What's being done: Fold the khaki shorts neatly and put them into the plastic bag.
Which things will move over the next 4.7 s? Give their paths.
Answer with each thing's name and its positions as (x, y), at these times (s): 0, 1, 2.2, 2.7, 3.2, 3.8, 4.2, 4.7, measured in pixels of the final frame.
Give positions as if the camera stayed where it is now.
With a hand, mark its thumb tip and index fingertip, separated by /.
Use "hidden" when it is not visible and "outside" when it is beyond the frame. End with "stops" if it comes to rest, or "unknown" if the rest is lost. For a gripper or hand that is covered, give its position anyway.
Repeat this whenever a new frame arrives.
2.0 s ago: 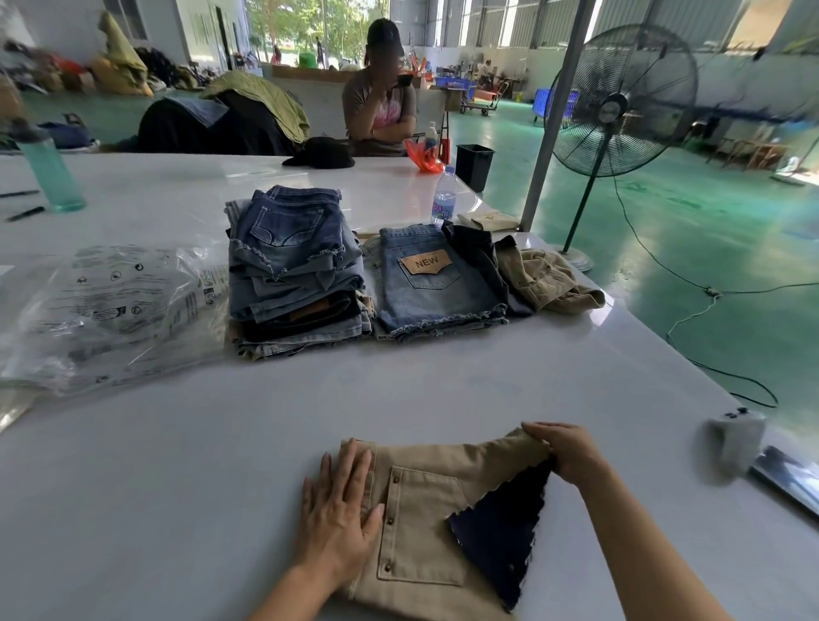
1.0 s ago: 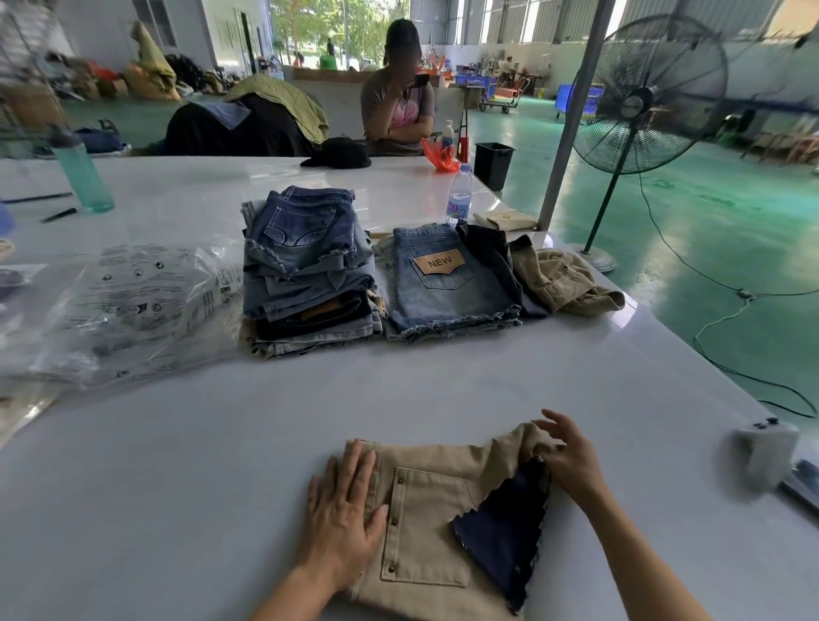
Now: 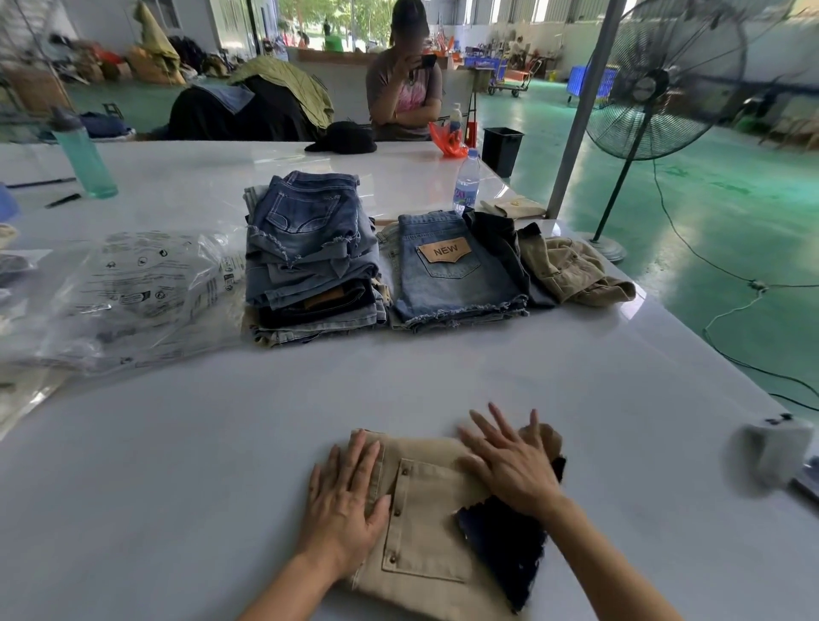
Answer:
khaki shorts with navy patch: (450, 519) (436, 498) (444, 478) (423, 504) (423, 504) (423, 504) (423, 504) (440, 498)
clear printed plastic bag: (143, 294) (143, 294) hidden outside (103, 598) (57, 555) (84, 558) (117, 553)
left hand: (387, 500)/(359, 438) (302, 434)/(302, 441) unknown
right hand: (464, 446)/(459, 415) (393, 441)/(403, 401) (388, 441)/(390, 406) outside (314, 444)/(316, 456) (219, 571)/(249, 520) (367, 453)/(361, 457) (426, 455)/(411, 430)

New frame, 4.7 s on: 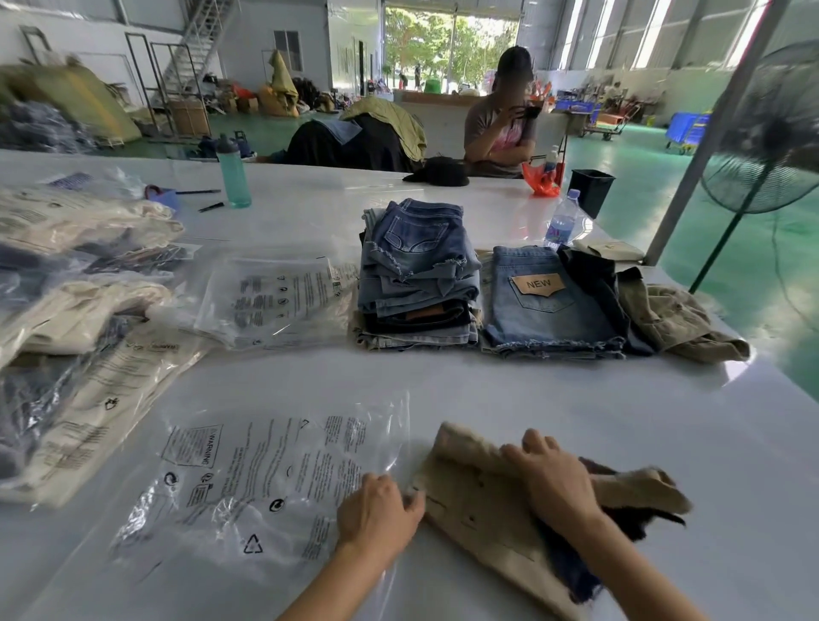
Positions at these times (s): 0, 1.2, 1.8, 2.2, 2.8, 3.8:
khaki shorts with navy patch: (537, 510) (528, 548) (402, 525) (364, 524) (284, 524) (330, 484)
clear printed plastic bag: (256, 493) (301, 501) (306, 497) (313, 494) (304, 496) (341, 467)
left hand: (420, 487)/(394, 491) (443, 450)/(436, 461) (447, 516)/(439, 512) (450, 511)/(447, 482) (450, 520)/(441, 496) (464, 475)/(458, 482)
right hand: (515, 473)/(500, 446) (452, 517)/(439, 483) (494, 547)/(500, 535) unknown

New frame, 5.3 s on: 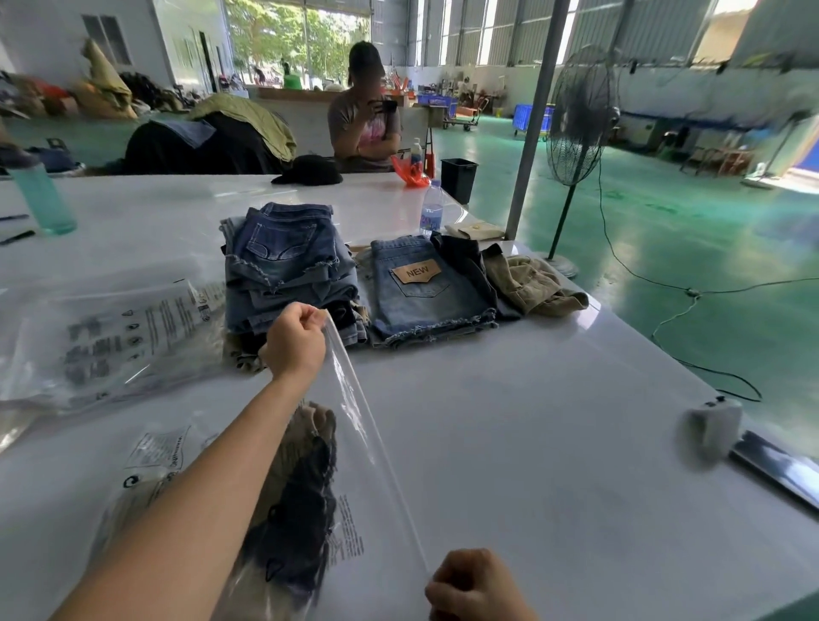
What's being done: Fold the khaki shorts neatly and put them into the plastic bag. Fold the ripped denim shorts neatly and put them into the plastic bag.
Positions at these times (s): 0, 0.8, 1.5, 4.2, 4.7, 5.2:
khaki shorts with navy patch: (262, 525) (239, 536) (201, 594) hidden hidden hidden
clear printed plastic bag: (269, 506) (229, 528) (213, 562) hidden hidden hidden
ripped denim shorts: (425, 289) (425, 289) (425, 289) (418, 277) (409, 344) (393, 464)
left hand: (320, 306)/(320, 318) outside/(290, 613) (151, 583)/(129, 574) unknown
right hand: (430, 589)/(437, 603) (308, 455)/(332, 399) (244, 568)/(274, 535) (418, 320)/(410, 319) unknown

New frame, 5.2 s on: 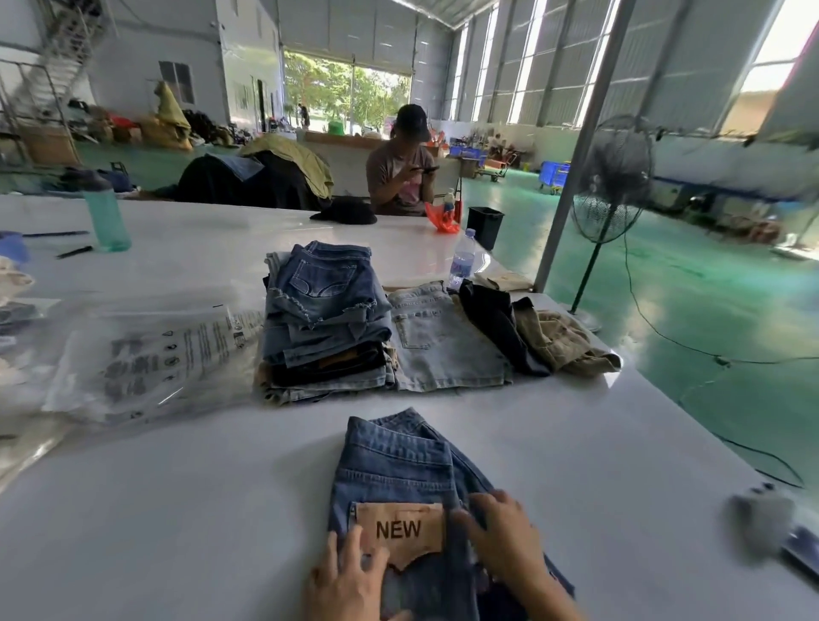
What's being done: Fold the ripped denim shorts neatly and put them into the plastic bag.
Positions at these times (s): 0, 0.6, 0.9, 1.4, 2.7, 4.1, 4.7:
ripped denim shorts: (422, 525) (315, 594) (358, 590) (333, 404) (279, 452) (365, 503) (347, 548)
left hand: outside/(390, 609) (415, 599)/(383, 538) (316, 489)/(322, 463) (134, 270)/(83, 176) (137, 217)/(121, 213) (229, 306)/(208, 303) outside
right hand: (450, 506)/(464, 497) (450, 540)/(454, 544) (440, 537)/(431, 513) (548, 282)/(558, 234) (552, 243)/(559, 250) (464, 287)/(467, 285) outside/(353, 589)

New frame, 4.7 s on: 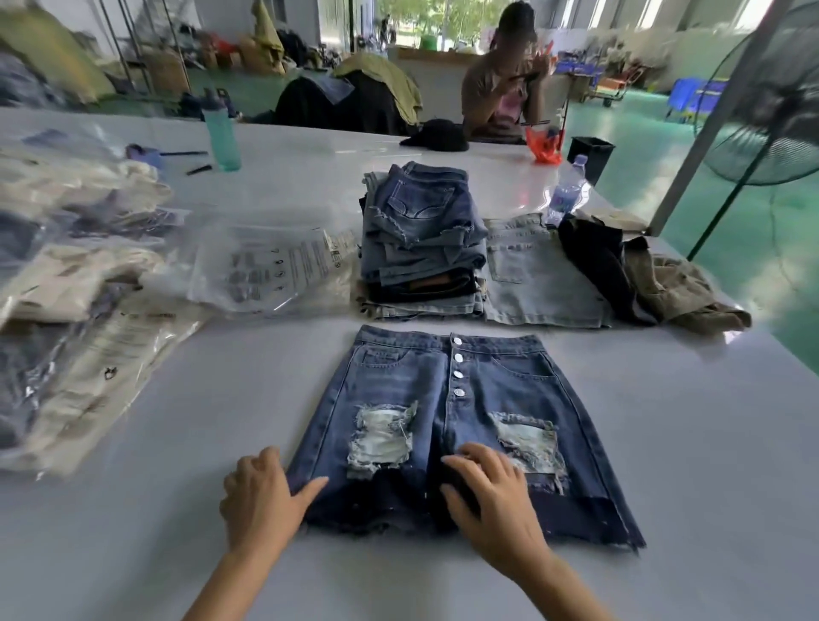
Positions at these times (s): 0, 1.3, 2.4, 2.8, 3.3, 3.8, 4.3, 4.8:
ripped denim shorts: (458, 433) (452, 441) (392, 458) (385, 459) (499, 458) (512, 451) stops
left hand: (322, 490)/(277, 479) (462, 554)/(480, 527) (337, 443)/(319, 461) (305, 452)/(293, 461) (473, 582)/(466, 572) (362, 424)/(365, 388) (379, 433)/(377, 416) (365, 415)/(369, 427)
right hand: (442, 502)/(442, 477) (639, 448)/(642, 452) (334, 481)/(339, 477) (314, 475)/(324, 475) (548, 411)/(555, 383) (415, 456)/(429, 425) (430, 489)/(431, 452) (417, 477)/(417, 461)

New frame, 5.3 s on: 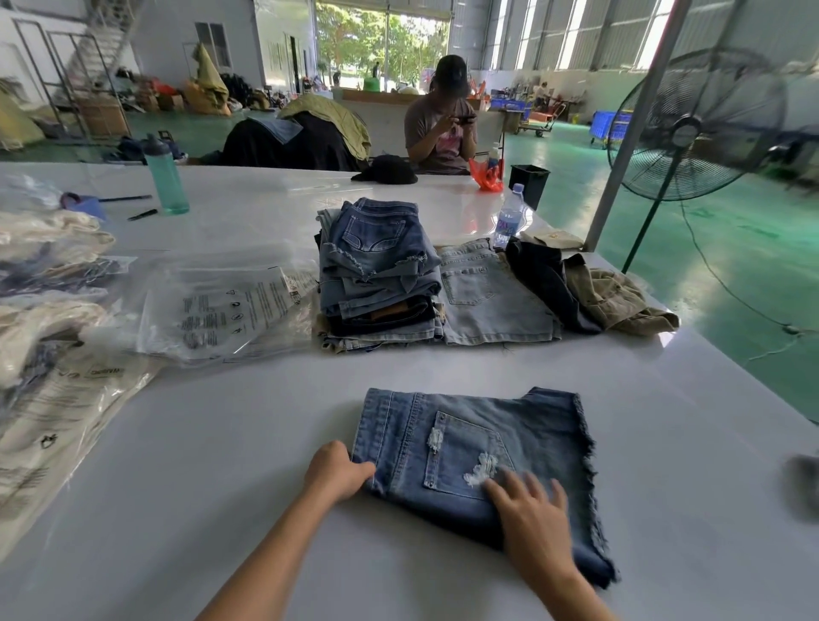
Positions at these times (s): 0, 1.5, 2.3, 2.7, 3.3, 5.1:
ripped denim shorts: (486, 467) (495, 475) (505, 493) stops
clear printed plastic bag: (220, 312) (220, 312) (220, 312) (220, 312) (220, 312) (235, 515)
left hand: (370, 466)/(352, 472) (448, 459)/(422, 447) (468, 525)/(440, 485) (459, 530)/(440, 469) (281, 369)/(278, 358) (197, 571)/(139, 601)
right hand: (511, 535)/(492, 510) (441, 447)/(429, 423) (520, 495)/(523, 465) (490, 480)/(500, 442) (470, 453)/(479, 421) (342, 494)/(356, 429)

